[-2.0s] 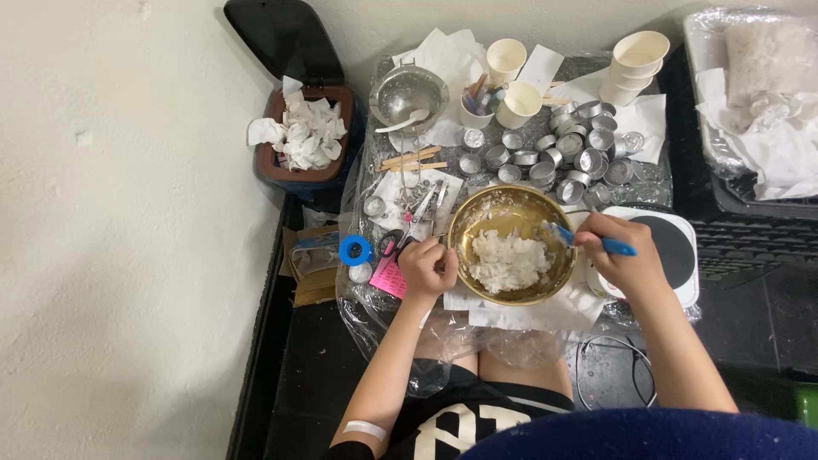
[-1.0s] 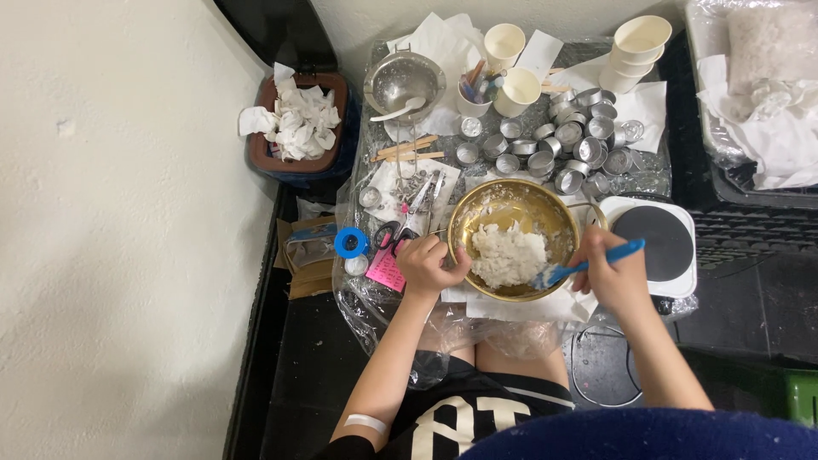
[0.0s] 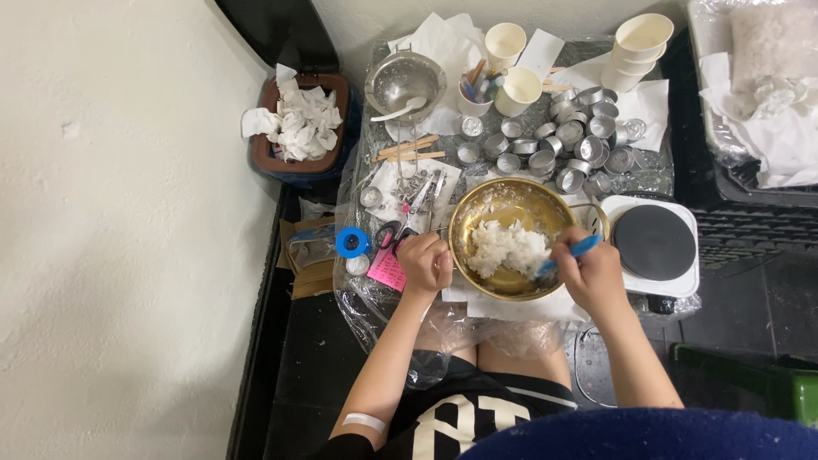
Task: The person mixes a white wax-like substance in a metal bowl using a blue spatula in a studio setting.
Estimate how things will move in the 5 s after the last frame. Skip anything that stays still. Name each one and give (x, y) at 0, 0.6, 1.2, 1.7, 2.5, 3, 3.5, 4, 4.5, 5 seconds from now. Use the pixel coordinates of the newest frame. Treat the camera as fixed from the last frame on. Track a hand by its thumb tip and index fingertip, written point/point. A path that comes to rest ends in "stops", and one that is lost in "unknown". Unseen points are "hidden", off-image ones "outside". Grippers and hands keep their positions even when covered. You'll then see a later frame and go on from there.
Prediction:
blue silicone spatula: (567, 254) (584, 237) (574, 261) (582, 241) (551, 225) (561, 216) (579, 207) (626, 219) (590, 209) (582, 220)
right hand: (560, 244)/(557, 248) (579, 247)/(580, 235) (569, 263)/(565, 267) (599, 227)/(585, 234) (558, 208)/(556, 212) (570, 194)/(562, 197) (590, 181)/(598, 184) (645, 189)/(650, 192) (602, 187)/(594, 191) (579, 230)/(577, 215)

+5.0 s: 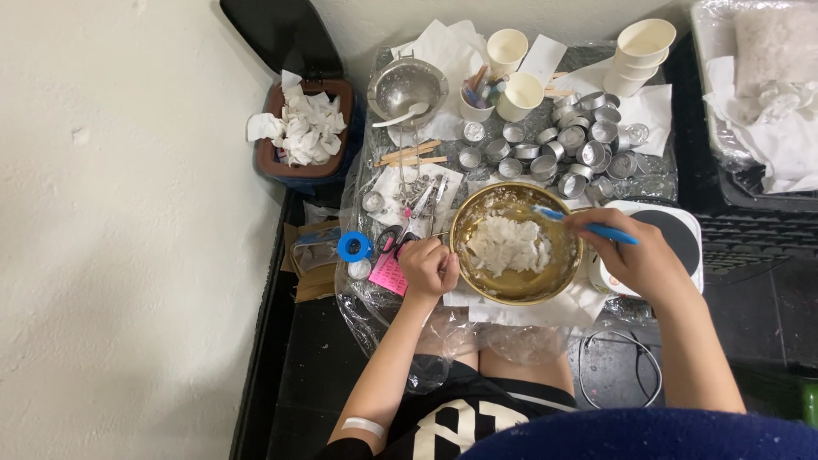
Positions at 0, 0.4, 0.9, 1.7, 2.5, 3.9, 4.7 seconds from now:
blue silicone spatula: (583, 225) (568, 233) (587, 235) (583, 258) (600, 246) (518, 222) (553, 224)
right hand: (580, 235)/(578, 220) (564, 237)/(563, 228) (581, 229)/(580, 229) (601, 244)/(597, 245) (612, 246)/(614, 237) (519, 213)/(523, 208) (547, 224)/(539, 215)

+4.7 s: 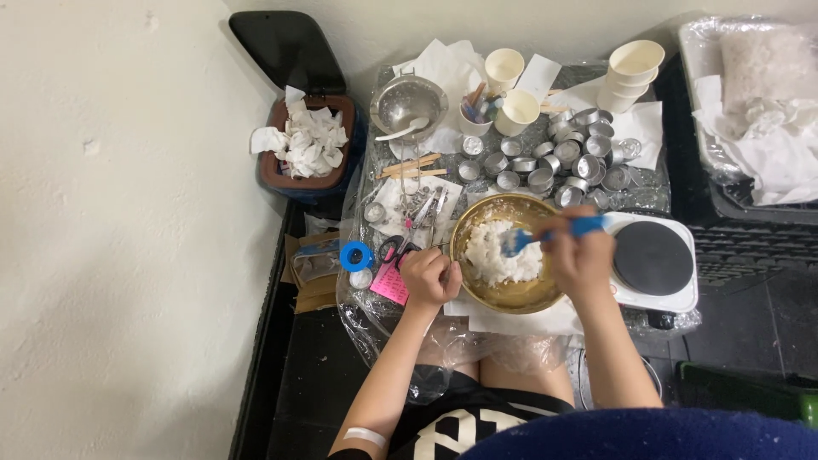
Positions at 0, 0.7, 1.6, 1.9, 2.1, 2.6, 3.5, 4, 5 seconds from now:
blue silicone spatula: (552, 234) (593, 274) (597, 285) (585, 283) stops
thin metal scraper: (426, 210) (426, 210) (430, 212) (434, 200) (493, 251) (518, 268) (494, 253) (502, 261) (489, 265)
left hand: (457, 260)/(445, 272) (432, 234)/(428, 231) (435, 217)/(430, 219) (440, 207)/(441, 212) (501, 258)/(500, 259) (514, 275)/(514, 268) (493, 256)/(484, 263) (504, 266)/(495, 272) (494, 260)/(489, 266)
right hand: (546, 234)/(538, 225) (625, 278)/(623, 275) (645, 297)/(632, 295) (628, 292)/(620, 291) (625, 294)/(616, 293) (624, 304)/(617, 305) (638, 306)/(604, 297) (633, 297)/(612, 302) (634, 298)/(611, 303)

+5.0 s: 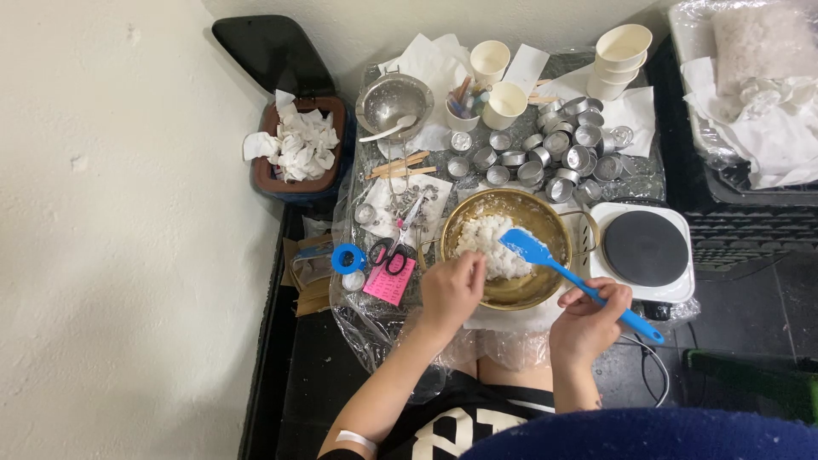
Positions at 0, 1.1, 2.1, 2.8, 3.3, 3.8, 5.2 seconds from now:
blue silicone spatula: (578, 282) (563, 284) (549, 283) (567, 274) (568, 279) (549, 282) (521, 294)
thin metal scraper: (478, 263) (506, 262) (502, 262) (514, 269) (476, 256) (483, 250) (479, 245)
left hand: (484, 257)/(479, 264) (508, 266)/(503, 268) (505, 265)/(499, 270) (512, 273)/(505, 279) (477, 252)/(472, 258) stops
right hand: (627, 291)/(605, 298) (605, 292)/(585, 296) (563, 307)/(566, 296) (594, 294)/(592, 286) (594, 295)/(594, 291) (552, 313)/(546, 309) (525, 341)/(523, 337)

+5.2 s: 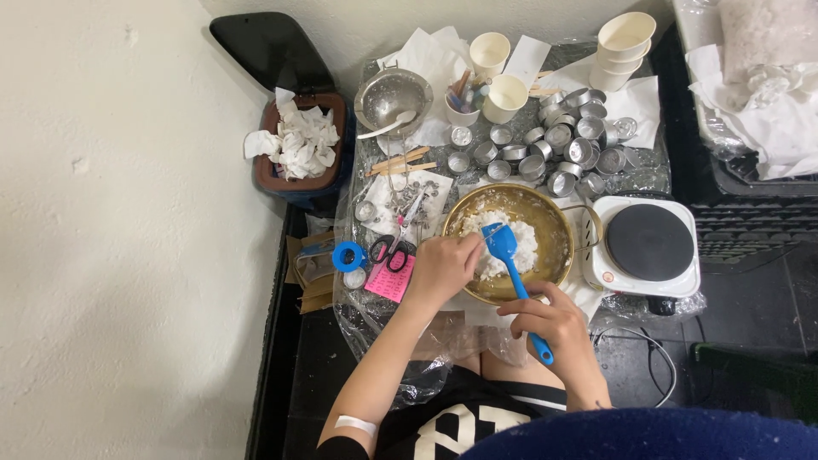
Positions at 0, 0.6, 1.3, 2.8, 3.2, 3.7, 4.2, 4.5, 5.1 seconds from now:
blue silicone spatula: (520, 289) (519, 292) (539, 287) (545, 274) (552, 297) (546, 287) (572, 273) (565, 267) (527, 255)
thin metal scraper: (478, 240) (470, 237) (473, 233) (485, 254) (458, 241) (471, 242) (448, 238) (422, 214) (411, 203)
left hand: (482, 247)/(474, 250) (474, 244)/(468, 248) (474, 237)/(470, 242) (476, 263)/(480, 254) (466, 241)/(462, 248) (472, 246)/(467, 254) (452, 241)/(449, 247) (417, 222)/(415, 218) (431, 244)/(429, 232)
right hand: (525, 336)/(523, 332) (523, 336)/(527, 335) (542, 330)/(549, 333) (552, 306)/(548, 310) (566, 334)/(563, 335) (550, 322)/(547, 325) (573, 292)/(576, 294) (586, 274)/(577, 273) (545, 253)/(536, 260)

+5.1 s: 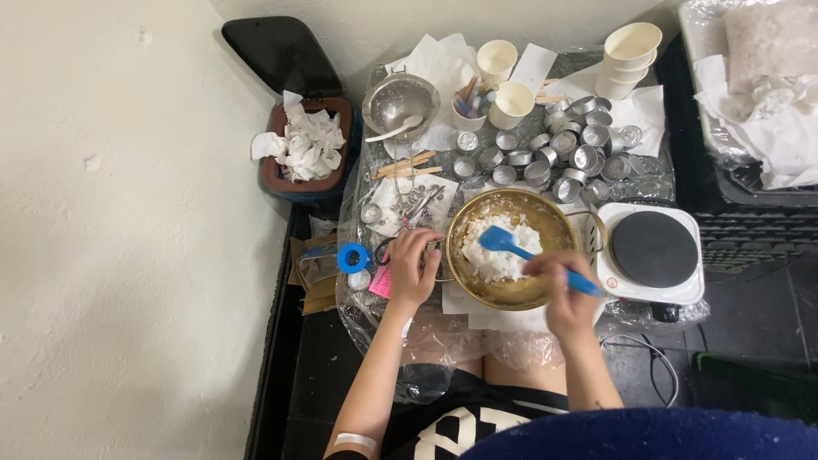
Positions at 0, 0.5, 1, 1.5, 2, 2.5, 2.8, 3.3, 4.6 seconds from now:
blue silicone spatula: (537, 261) (549, 247) (525, 228) (521, 236) (524, 213) (503, 207) (501, 212) (476, 208) (486, 272)
left hand: (440, 248)/(438, 237) (452, 264)/(440, 240) (449, 263)/(435, 256) (449, 264)/(435, 260) (445, 264)/(430, 262) stops
right hand: (555, 260)/(545, 266) (567, 233)/(555, 247) (549, 213)/(541, 226) (535, 221)/(527, 235) (526, 204)/(523, 207) (506, 197)/(505, 197) (499, 200)/(498, 202) (466, 193)/(472, 203) (492, 270)/(494, 276)

